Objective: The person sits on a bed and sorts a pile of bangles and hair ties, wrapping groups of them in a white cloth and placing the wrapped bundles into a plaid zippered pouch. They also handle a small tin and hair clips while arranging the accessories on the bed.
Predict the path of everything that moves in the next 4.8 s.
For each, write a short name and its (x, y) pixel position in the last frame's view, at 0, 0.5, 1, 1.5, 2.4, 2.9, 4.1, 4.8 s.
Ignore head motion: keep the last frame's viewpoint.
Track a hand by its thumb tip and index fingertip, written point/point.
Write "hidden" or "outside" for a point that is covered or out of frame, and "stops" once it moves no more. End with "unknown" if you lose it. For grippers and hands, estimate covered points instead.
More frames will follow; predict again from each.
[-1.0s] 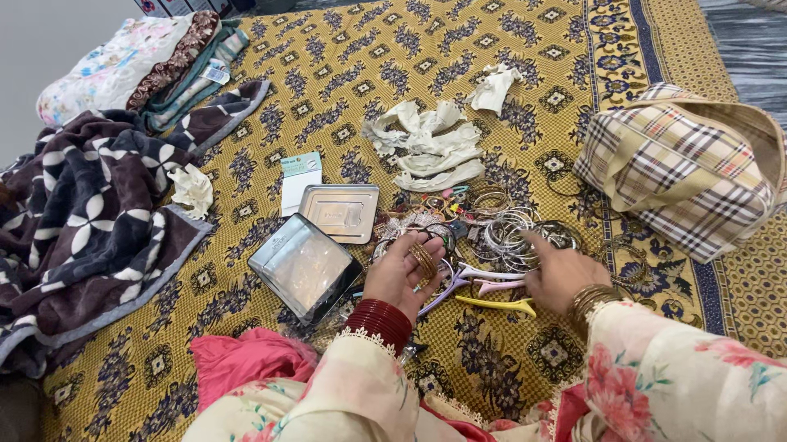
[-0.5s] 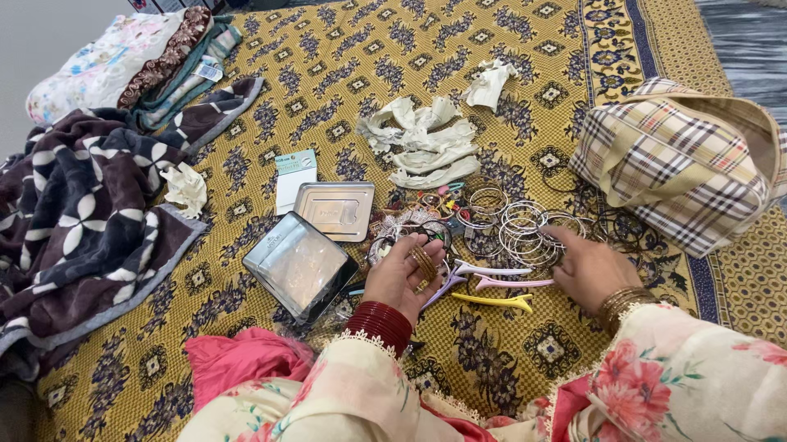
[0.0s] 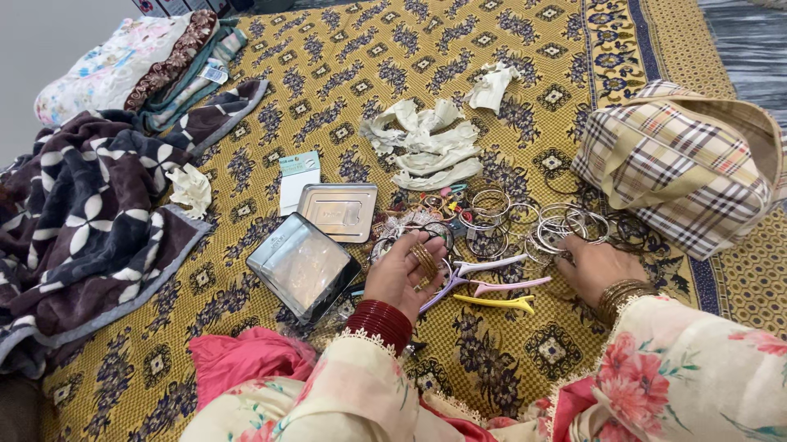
bunch of gold bangles: (424, 263) (424, 259) (432, 261) (416, 257) (420, 255) (379, 243) (372, 244) (377, 240)
yellow hair clip: (497, 302) (497, 302) (497, 302) (508, 290) (513, 264) (529, 271) hidden (538, 271)
pink hair clip: (509, 286) (509, 286) (509, 286) (509, 277) (519, 259) (531, 261) hidden (531, 262)
pale lavender hair clip: (489, 264) (489, 264) (489, 264) (489, 264) (503, 249) (515, 249) hidden (506, 249)
left hand: (414, 235)/(422, 237) (413, 232)/(422, 234) (421, 235)/(431, 236) (402, 235)/(417, 233) (413, 246)/(432, 239) (373, 234)/(384, 225) (368, 231)/(379, 223) (376, 228)/(386, 220)
right hand: (559, 263)/(565, 248) (572, 252)/(581, 240) (540, 345)/(536, 315) (560, 290)/(566, 283) (520, 272)/(519, 249) (533, 281)/(546, 230) (493, 256)/(512, 219) (456, 261)/(464, 242)

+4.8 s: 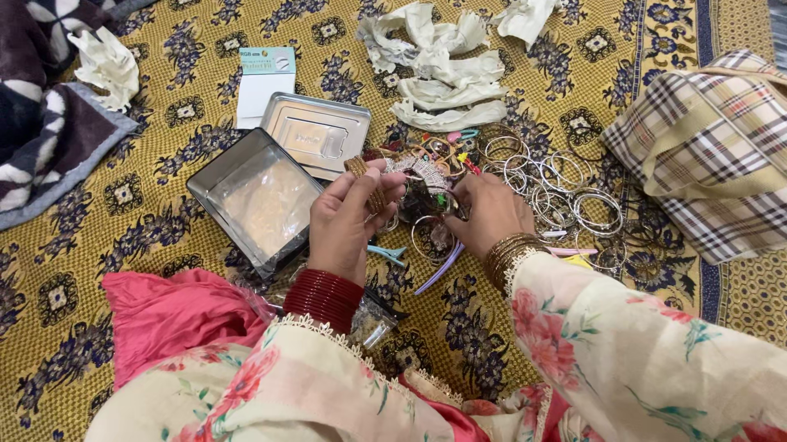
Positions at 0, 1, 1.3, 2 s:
bunch of gold bangles: (368, 187) (379, 202) (373, 202) (380, 226)
purple hair clip: (440, 269) (440, 269) (443, 296) (533, 276)
single silver bangle: (432, 238) (432, 238) (428, 260) (528, 244)
left hand: (370, 172)/(382, 163) (384, 180)/(394, 180) (379, 186)/(388, 180) (377, 201)/(392, 193)
right hand: (448, 223)/(461, 202) (442, 251)/(439, 220) (439, 249)/(432, 241) (516, 257)/(528, 231)

